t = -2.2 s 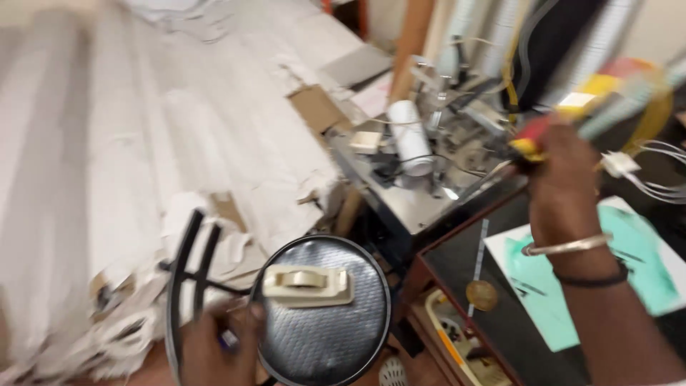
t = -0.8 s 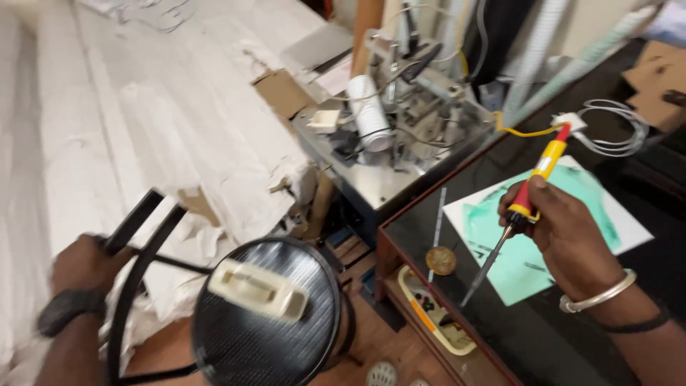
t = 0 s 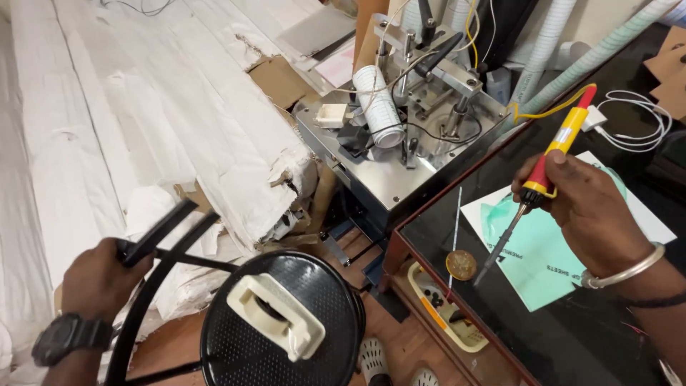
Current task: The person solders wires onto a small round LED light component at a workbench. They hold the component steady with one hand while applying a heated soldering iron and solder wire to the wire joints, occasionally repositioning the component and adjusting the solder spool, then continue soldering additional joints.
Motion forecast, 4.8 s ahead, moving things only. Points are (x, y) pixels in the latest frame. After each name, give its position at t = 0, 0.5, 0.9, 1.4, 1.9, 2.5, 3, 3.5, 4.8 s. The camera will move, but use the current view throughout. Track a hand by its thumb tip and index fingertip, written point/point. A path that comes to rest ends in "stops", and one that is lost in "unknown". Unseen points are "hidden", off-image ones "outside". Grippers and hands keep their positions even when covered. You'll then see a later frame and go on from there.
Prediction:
yellow and red soldering iron: (541, 175) (489, 169) (391, 206) (353, 239) (372, 221) (323, 190) (317, 194) (347, 204) (347, 204)
black metal chair: (279, 327) (310, 299) (314, 273) (303, 274) (315, 270) stops
left hand: (155, 257)/(128, 256) (312, 203)/(297, 183) (318, 187)/(307, 159) (326, 186)/(321, 177) (363, 195)/(357, 194) (321, 169)/(315, 167) (311, 186)/(305, 181) (304, 201)/(293, 187) (373, 321)/(367, 292)
right hand: (555, 153)/(523, 177) (497, 160)/(475, 179) (393, 203)/(385, 213) (347, 239)/(358, 248) (365, 220)/(371, 224) (358, 160)/(367, 158) (346, 147)/(346, 143) (369, 179)/(369, 161) (511, 351)/(513, 341)

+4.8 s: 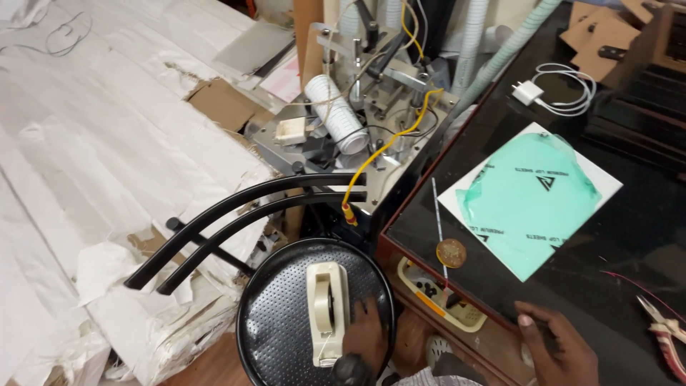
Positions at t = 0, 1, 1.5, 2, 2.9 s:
black metal chair: (311, 300) (311, 300) (323, 292) (315, 297) (312, 290)
left hand: (382, 324)/(369, 297) (355, 210)/(340, 204) (356, 197)/(347, 197) (353, 206)/(347, 203) (363, 202)/(356, 201)
right hand: (524, 320)/(521, 310) (558, 348)/(559, 335) (471, 349)/(465, 350) (387, 309)/(387, 309) (398, 300)/(379, 292)

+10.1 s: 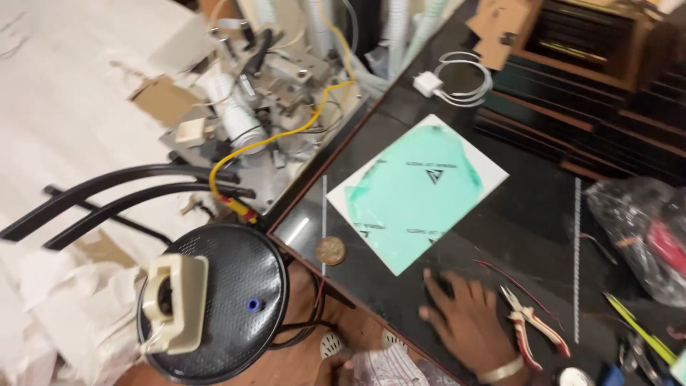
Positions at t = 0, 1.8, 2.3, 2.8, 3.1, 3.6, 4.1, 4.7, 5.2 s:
thin black wire: hidden (448, 383) outside outside (451, 384) (423, 376) (397, 338) (378, 308) (437, 358)
left hand: (353, 357)/(350, 355) outside unknown
right hand: (424, 313)/(425, 272) (472, 381)/(463, 375) (486, 383)/(487, 377) outside/(473, 382) (481, 384)/(475, 374) (460, 381)/(465, 377) (414, 363)/(414, 366) (381, 318)/(384, 314) (467, 338)/(462, 334)

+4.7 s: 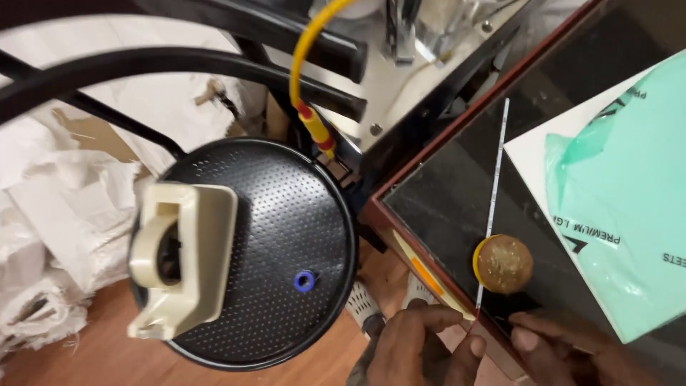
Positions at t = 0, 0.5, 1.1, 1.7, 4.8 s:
thin black wire: (502, 322) (504, 353) (495, 319) (495, 316) hidden
left hand: (474, 333)/(449, 321) (472, 323)/(446, 325) (472, 319)/(452, 312) (471, 321)/(455, 312) (469, 318)/(466, 328)
right hand: (513, 343)/(507, 330) (554, 343)/(546, 336) (509, 335)/(499, 323) (508, 324)/(503, 311) unknown

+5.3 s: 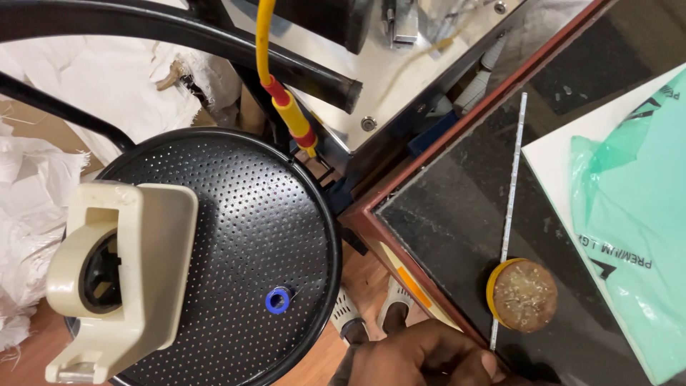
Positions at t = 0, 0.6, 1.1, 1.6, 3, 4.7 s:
yellow and red soldering iron: (298, 125) (298, 125) (298, 125) (298, 125) (298, 125) (329, 171)
thin black wire: hidden (502, 363) (500, 354) (507, 349) hidden hidden
left hand: (484, 363)/(470, 362) (478, 361)/(463, 354) (476, 363)/(460, 361) (480, 365)/(467, 367) (458, 344)/(452, 339) (335, 190)/(319, 155)

